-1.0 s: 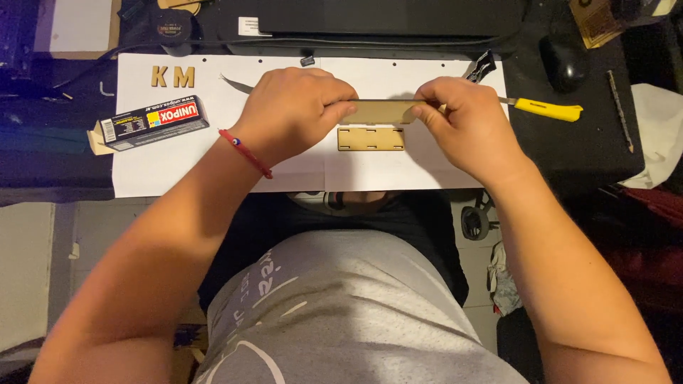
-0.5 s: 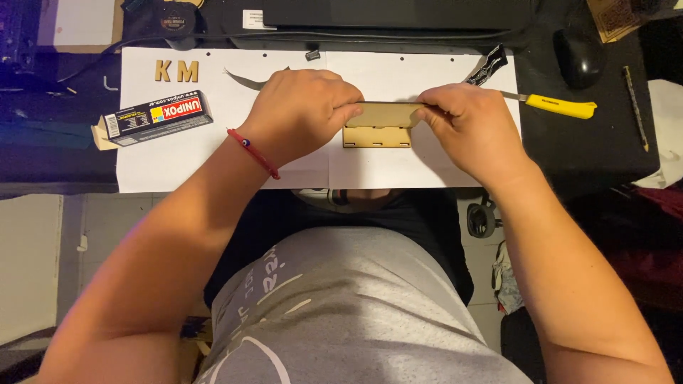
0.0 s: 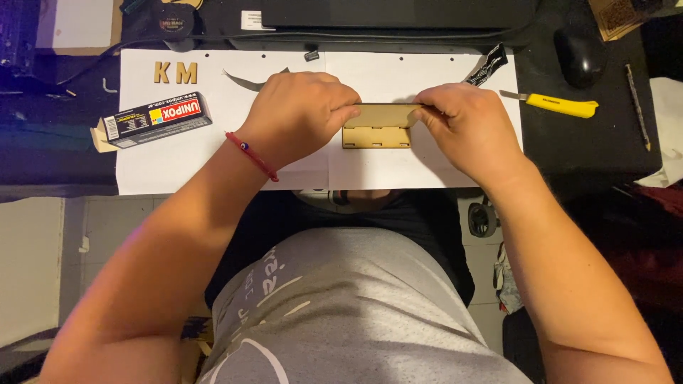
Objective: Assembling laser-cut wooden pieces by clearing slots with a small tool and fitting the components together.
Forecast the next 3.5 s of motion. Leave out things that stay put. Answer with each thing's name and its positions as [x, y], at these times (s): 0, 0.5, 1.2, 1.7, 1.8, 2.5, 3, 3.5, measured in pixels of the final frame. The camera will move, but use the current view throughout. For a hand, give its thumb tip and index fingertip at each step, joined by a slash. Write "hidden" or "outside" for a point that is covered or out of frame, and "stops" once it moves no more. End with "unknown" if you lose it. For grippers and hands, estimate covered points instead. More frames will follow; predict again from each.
left hand: [356, 108]/[338, 117] [354, 107]/[339, 115] [342, 107]/[336, 115] [343, 108]/[336, 120] [344, 110]/[341, 118] [345, 110]/[351, 113] [354, 113]/[340, 127] [349, 117]/[345, 124]
right hand: [418, 112]/[414, 101] [422, 113]/[416, 104] [421, 116]/[416, 115] [419, 118]/[419, 123] [420, 119]/[420, 122] [419, 117]/[430, 119] stops

